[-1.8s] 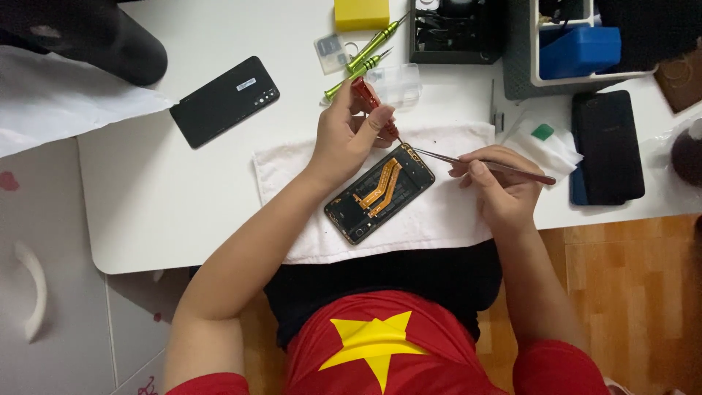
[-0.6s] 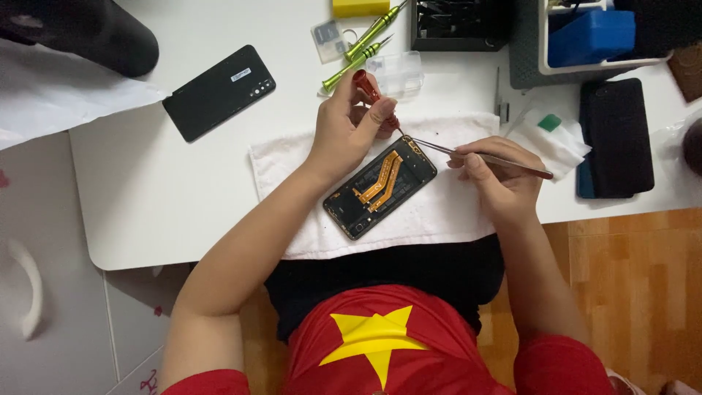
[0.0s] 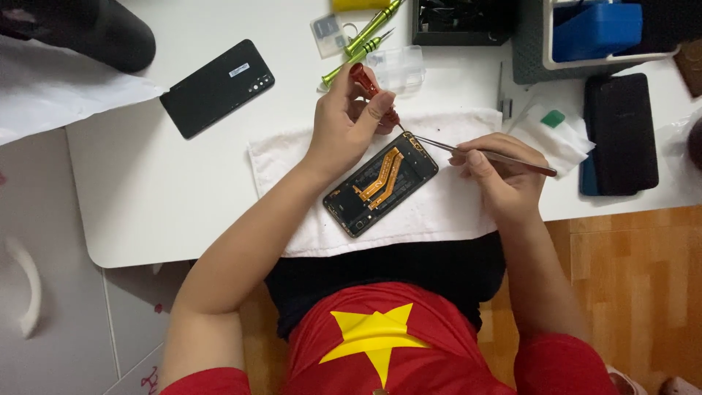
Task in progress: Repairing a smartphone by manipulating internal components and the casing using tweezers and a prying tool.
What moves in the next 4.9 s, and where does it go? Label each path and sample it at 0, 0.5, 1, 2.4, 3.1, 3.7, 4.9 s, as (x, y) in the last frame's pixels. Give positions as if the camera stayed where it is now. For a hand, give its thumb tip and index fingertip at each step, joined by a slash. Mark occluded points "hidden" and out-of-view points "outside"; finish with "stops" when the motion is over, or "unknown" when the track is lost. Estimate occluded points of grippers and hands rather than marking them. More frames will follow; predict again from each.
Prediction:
red screwdriver: (375, 94) (377, 96) (376, 95) hidden hidden hidden (421, 152)
metal tweezers: (485, 155) (484, 155) (478, 149) (471, 224) stops
left hand: (391, 91)/(375, 91) (395, 96)/(379, 95) (395, 97)/(381, 94) (412, 131)/(427, 131) (416, 128)/(416, 138) (406, 125)/(417, 129) (432, 141)/(429, 135)
right hand: (468, 150)/(459, 149) (468, 151)/(461, 149) (475, 149)/(469, 144) (428, 120)/(432, 124) (413, 122)/(437, 121) (418, 129)/(416, 127) (445, 125)/(450, 129)

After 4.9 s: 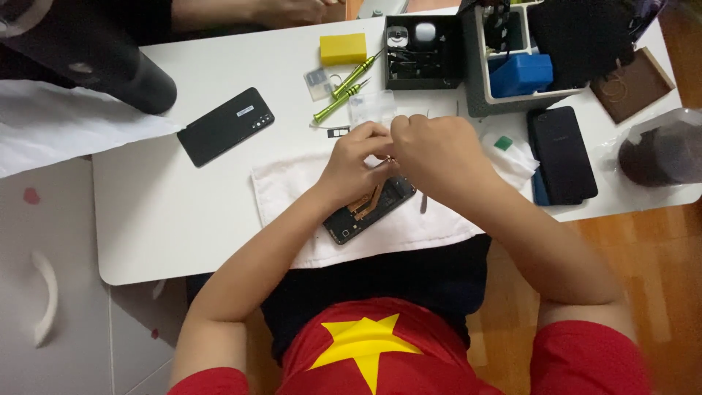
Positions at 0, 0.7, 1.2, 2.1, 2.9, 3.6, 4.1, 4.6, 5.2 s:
smartphone with orange flex cables inside: (371, 204) (372, 198) (364, 199) (361, 200) (361, 200) (363, 201) (362, 197) (356, 195) (356, 193)
phone back cover with stickers: (226, 126) (226, 126) (226, 126) (223, 122) (358, 172) (415, 169) (362, 195) (354, 194) (355, 192)
red screwdriver: (389, 158) (442, 158) (462, 151) (487, 141) (474, 148) stops
metal tweezers: (423, 202) (423, 202) (423, 202) (472, 134) (458, 143) stops
left hand: (404, 158)/(402, 154) (369, 219)/(353, 162) (339, 224)/(329, 177) (213, 148)/(214, 153) (344, 204)/(347, 205) (337, 244)/(313, 188) (328, 230)/(323, 189) (338, 224)/(333, 197) (342, 219)/(343, 189)
right hand: (414, 145)/(417, 148) (445, 165)/(444, 174) (461, 160)/(470, 159) (475, 163)/(471, 149) (366, 222)/(399, 163) (439, 200)/(425, 154) (400, 210)/(368, 186) (396, 200)/(368, 175) (397, 201)/(370, 179)

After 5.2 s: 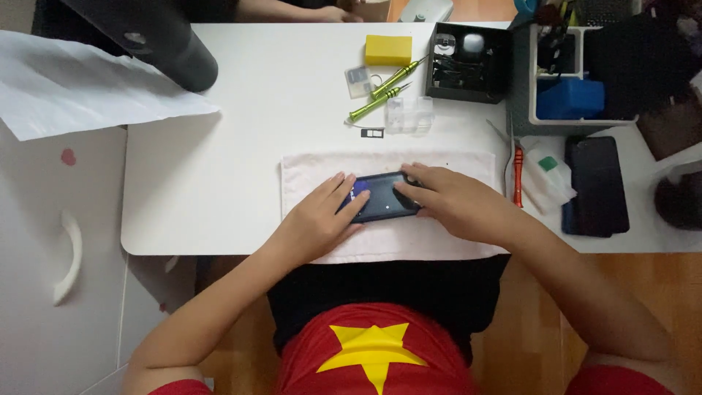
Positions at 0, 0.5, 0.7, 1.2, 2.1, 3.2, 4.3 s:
smartphone with orange flex cables inside: (381, 197) (381, 198) (380, 196) (385, 190) (379, 203) (454, 153) (424, 183)
left hand: (364, 222)/(370, 191) (363, 225)/(369, 201) (362, 223)/(370, 200) (360, 204)/(367, 184) (357, 204)/(361, 192) (361, 136)/(361, 133) (370, 140)/(371, 132)
right hand: (421, 211)/(397, 185) (420, 211)/(401, 187) (422, 211)/(398, 188) (410, 194)/(406, 181) (410, 193)/(395, 182) (432, 176)/(435, 169) (447, 197)/(441, 184)

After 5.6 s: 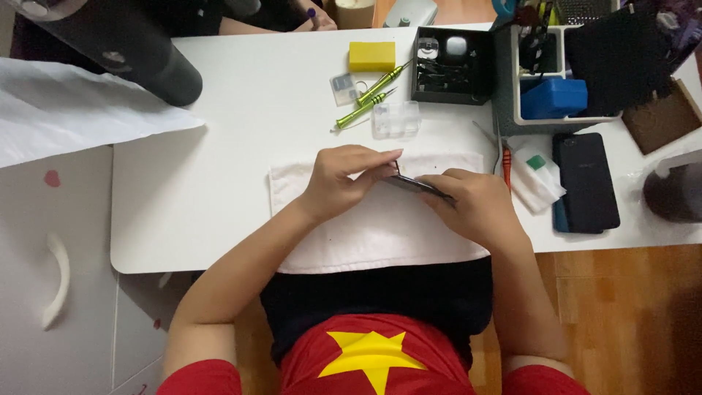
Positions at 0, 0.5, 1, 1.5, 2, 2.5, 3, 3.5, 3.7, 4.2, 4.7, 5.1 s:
smartphone with orange flex cables inside: (423, 188) (424, 188) (426, 187) (425, 187) (423, 187) (409, 182) (424, 190) (430, 196) (431, 193) (430, 196) (426, 179) (421, 182)
SIM card tray: (395, 168) hidden hidden hidden (396, 161) (397, 160) (460, 141) (529, 157) (526, 164) (511, 164) (513, 159) (488, 152)
left hand: (392, 169)/(401, 152) (394, 169)/(410, 163) (402, 170)/(411, 167) (401, 170)/(411, 169) (396, 163)/(400, 140) (394, 164)/(393, 125) (392, 185)/(399, 178) (395, 191)/(399, 180) (396, 192)/(399, 181) (399, 195)/(402, 178) (394, 174)/(397, 158) (393, 176)/(401, 162)
right hand: (426, 194)/(420, 181) (427, 193)/(420, 180) (426, 194)/(420, 180) (427, 193)/(420, 181) (423, 194)/(419, 170) (410, 168)/(401, 157) (467, 152)/(465, 118) (526, 164)/(545, 149) (521, 168)/(557, 154) (512, 165)/(501, 166) (511, 165)/(503, 171) (492, 155)/(508, 136)

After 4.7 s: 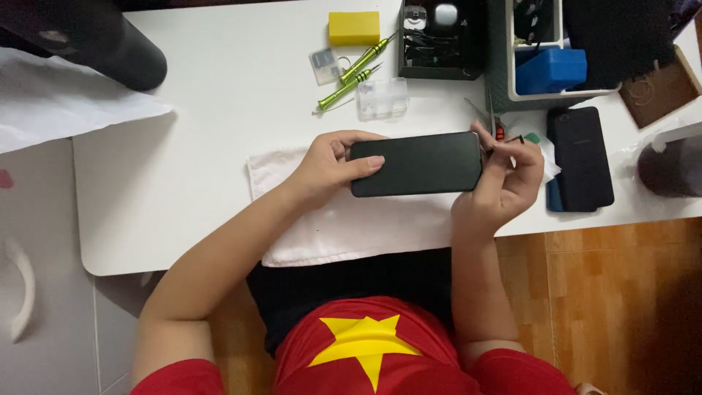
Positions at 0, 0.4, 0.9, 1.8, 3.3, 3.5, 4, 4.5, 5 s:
smartphone with orange flex cables inside: (417, 165) (412, 167) (406, 169) (404, 168) (390, 182) (391, 183) (398, 181) (395, 207) (388, 207)
SIM card tray: (511, 142) (484, 133) (467, 132) (366, 171) hidden hidden hidden hidden hidden
left hand: (382, 160)/(386, 142) (381, 162)/(389, 146) (376, 158)/(384, 154) (374, 155)/(380, 161) (377, 167)/(384, 155) (377, 171)/(387, 158) (371, 173)/(380, 163) (370, 208)/(380, 193) (378, 221)/(375, 218)
right hand: (507, 147)/(499, 154) (487, 135)/(504, 114) (469, 133)/(478, 113) (380, 173)/(371, 176) (370, 202)/(371, 177) (401, 211)/(399, 142) (416, 184)/(422, 175) (406, 219)/(403, 197) (398, 221)/(393, 217)

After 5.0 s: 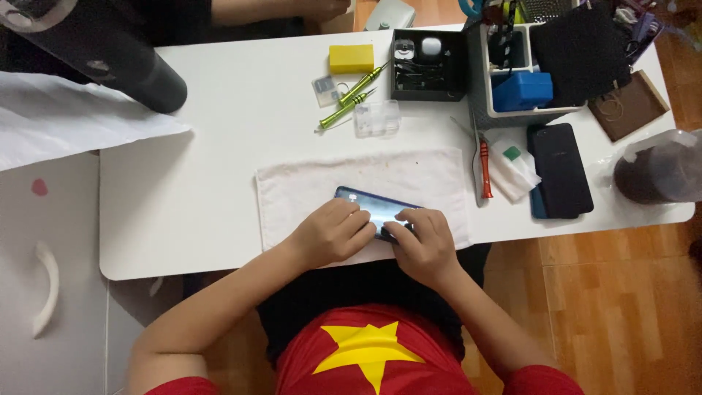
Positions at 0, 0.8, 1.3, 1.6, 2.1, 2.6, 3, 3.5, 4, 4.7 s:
smartphone with orange flex cables inside: (382, 214) (344, 232) (405, 219) (466, 217) (502, 224) (536, 209) (557, 181) (548, 175) (562, 172) (559, 175)
phone back cover with stickers: (382, 214) (344, 232) (405, 219) (466, 217) (502, 224) (536, 209) (557, 181) (548, 175) (562, 172) (559, 175)
black smartphone: (563, 169) (563, 169) (563, 169) (563, 169) (559, 174) (604, 197) (603, 201) (585, 195) (598, 196) (377, 208)
left hand: (372, 226)/(370, 224) (314, 234)/(320, 228) (378, 231)/(392, 215) (447, 215)/(452, 208) (485, 219)/(492, 210) (522, 200)/(529, 193) (549, 172)/(554, 164) (527, 159)/(537, 163) (537, 159)/(563, 152) (377, 235)/(383, 231)
right hand: (392, 227)/(387, 224) (386, 247)/(379, 252) (387, 281)/(424, 221) (528, 219)/(554, 183) (540, 201)/(577, 180) (582, 224)/(622, 211) (581, 231)/(619, 217) (561, 224)/(601, 211) (567, 227)/(616, 215) (391, 238)/(388, 213)

